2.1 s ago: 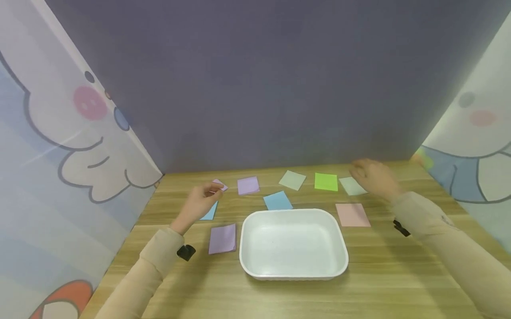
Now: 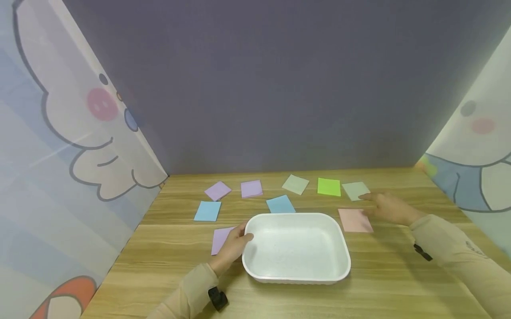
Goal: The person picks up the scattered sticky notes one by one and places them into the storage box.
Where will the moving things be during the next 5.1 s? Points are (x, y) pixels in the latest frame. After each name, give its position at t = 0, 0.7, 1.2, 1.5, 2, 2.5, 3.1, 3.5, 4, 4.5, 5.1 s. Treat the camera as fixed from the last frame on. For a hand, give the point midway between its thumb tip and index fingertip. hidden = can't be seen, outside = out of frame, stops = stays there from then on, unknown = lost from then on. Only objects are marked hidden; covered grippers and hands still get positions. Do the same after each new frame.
right hand: (366, 207) (358, 212) (356, 217) (356, 219) (355, 222) (355, 223) (355, 224) (359, 221) (363, 221) (363, 217) (364, 211)

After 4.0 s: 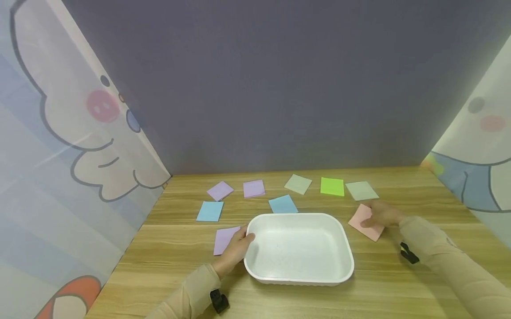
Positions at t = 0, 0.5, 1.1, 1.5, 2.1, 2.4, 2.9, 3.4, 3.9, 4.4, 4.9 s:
pink sticky note pad: (367, 222) (366, 218) (365, 214) (367, 210) (368, 205) (366, 205) (363, 202) (361, 199) (352, 198) (343, 198) (334, 202)
right hand: (367, 221) (366, 217) (368, 212) (372, 205) (371, 202) (368, 201) (364, 198) (363, 194) (352, 192) (343, 194) (334, 198)

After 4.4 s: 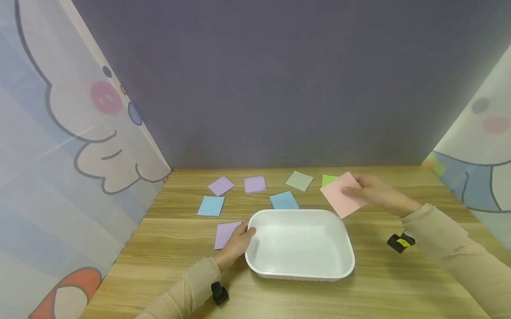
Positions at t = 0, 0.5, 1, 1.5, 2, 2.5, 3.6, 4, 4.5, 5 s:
pink sticky note pad: (345, 195) (337, 199) (332, 208) (327, 215) (324, 222) (321, 223) (313, 236) (314, 243) (314, 247) (314, 250)
right hand: (345, 191) (336, 195) (330, 203) (324, 211) (321, 219) (318, 221) (308, 235) (309, 241) (310, 247) (309, 251)

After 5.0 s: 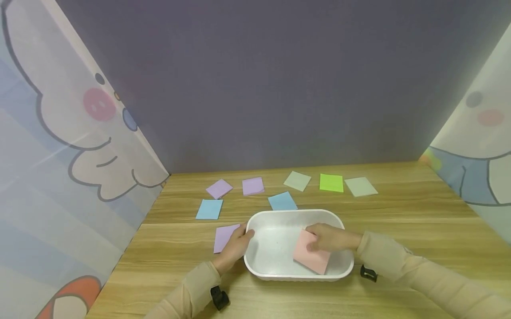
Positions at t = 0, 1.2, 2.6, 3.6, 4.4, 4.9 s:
right hand: (308, 252) (306, 257) (308, 254) (309, 250) (309, 229) (328, 210)

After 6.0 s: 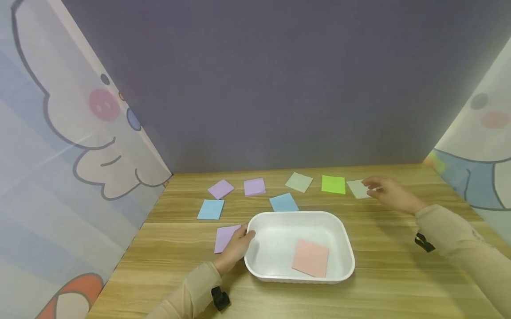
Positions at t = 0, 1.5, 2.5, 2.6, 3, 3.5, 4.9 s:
pale green sticky note pad: (363, 188) (363, 188) (362, 189) (362, 189) (362, 190) (365, 191) (369, 204)
right hand: (370, 190) (364, 187) (363, 190) (363, 190) (363, 191) (363, 193) (369, 206)

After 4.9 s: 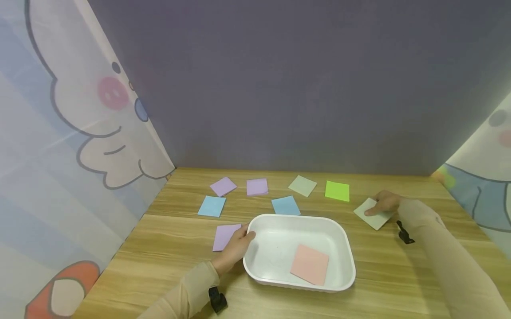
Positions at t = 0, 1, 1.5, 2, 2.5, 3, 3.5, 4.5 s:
pale green sticky note pad: (374, 213) (368, 203) (369, 202) (368, 199) (369, 197) (370, 194) (369, 193) (362, 190)
right hand: (373, 215) (371, 204) (373, 200) (371, 197) (372, 197) (373, 194) (374, 191) (365, 186)

